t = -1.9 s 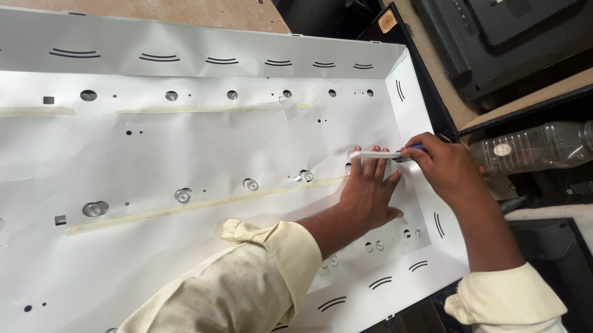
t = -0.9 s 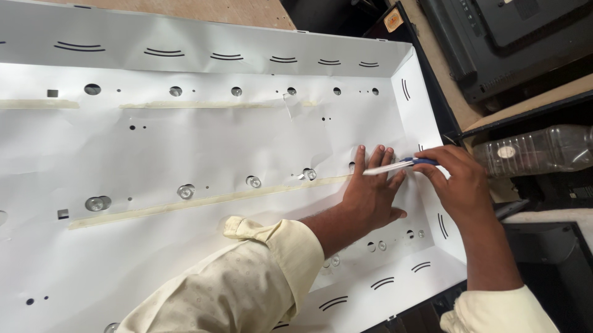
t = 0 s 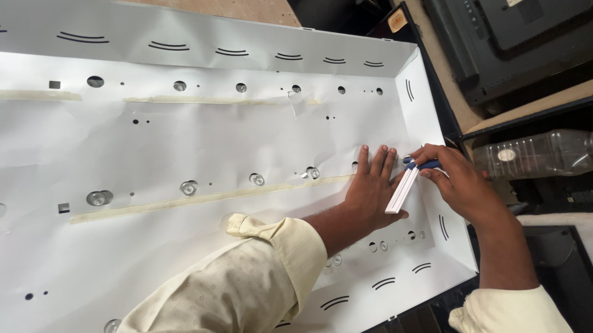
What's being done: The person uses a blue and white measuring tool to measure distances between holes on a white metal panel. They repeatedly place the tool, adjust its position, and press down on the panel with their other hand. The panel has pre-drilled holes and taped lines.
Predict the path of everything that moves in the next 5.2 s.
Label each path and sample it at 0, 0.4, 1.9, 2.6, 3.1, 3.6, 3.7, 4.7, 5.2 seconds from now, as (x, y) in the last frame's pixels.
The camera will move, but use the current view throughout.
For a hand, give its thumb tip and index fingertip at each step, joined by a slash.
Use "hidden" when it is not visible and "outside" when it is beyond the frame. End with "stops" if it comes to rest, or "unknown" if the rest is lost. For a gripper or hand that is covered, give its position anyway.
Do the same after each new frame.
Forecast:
blue and white measuring tool: (409, 176) (408, 173) (428, 164) (418, 161) (417, 160) (412, 155) (412, 157) (407, 178) (402, 168)
right hand: (419, 171)/(416, 163) (422, 165)/(418, 156) (434, 170)/(434, 152) (420, 168)/(422, 149) (421, 167)/(421, 149) (422, 161)/(416, 147) (420, 163)/(417, 146) (414, 171)/(424, 161) (413, 164)/(418, 151)

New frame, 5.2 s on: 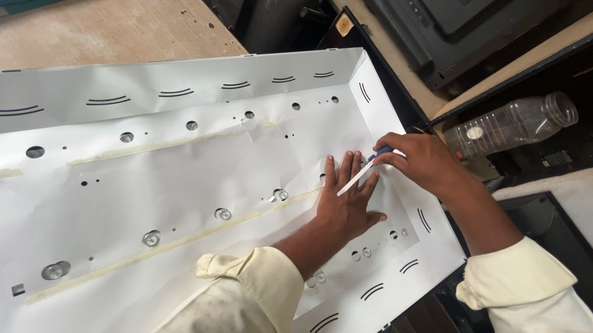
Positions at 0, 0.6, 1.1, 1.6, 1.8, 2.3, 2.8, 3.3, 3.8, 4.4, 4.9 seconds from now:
blue and white measuring tool: (368, 166) (382, 180) (379, 182) (369, 158) (371, 148) (417, 148) (398, 156) (392, 139) (380, 133) stops
left hand: (385, 220)/(375, 171) (386, 218)/(376, 169) (386, 218)/(375, 170) (387, 219)/(376, 172) (387, 219)/(377, 174) (385, 219)/(375, 172) (381, 218)/(376, 172) (361, 203)/(368, 185) stops
right hand: (377, 160)/(379, 146) (390, 174)/(384, 156) (384, 182)/(383, 162) (381, 164)/(389, 152) (384, 157)/(393, 148) (434, 149)/(430, 139) (405, 158)/(399, 145) (408, 154)/(396, 154) (401, 151)/(385, 149) stops

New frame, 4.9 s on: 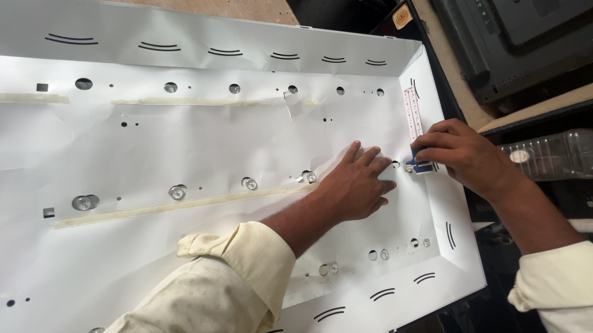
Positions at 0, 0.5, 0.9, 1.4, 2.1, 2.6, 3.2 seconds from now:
blue and white measuring tool: (416, 138) (406, 137) (423, 136) (408, 136) (506, 146) (546, 261) (533, 221)
left hand: (384, 206)/(391, 188) (386, 204)/(392, 186) (386, 205)/(392, 186) (385, 205)/(392, 187) (395, 195)/(394, 167) (396, 183)/(402, 174) (393, 218)/(400, 187)
right hand: (435, 161)/(419, 156) (427, 163)/(414, 157) (428, 155)/(432, 116) (416, 146)/(409, 125) (507, 166)/(517, 142) (538, 278)/(557, 259) (524, 240)/(540, 224)

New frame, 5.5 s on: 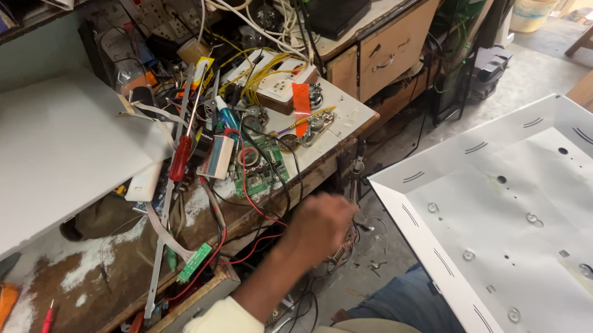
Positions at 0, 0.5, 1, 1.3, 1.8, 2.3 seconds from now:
left hand: (342, 217)/(351, 209) (280, 156)/(281, 140) (362, 181)/(368, 173) outside outside outside

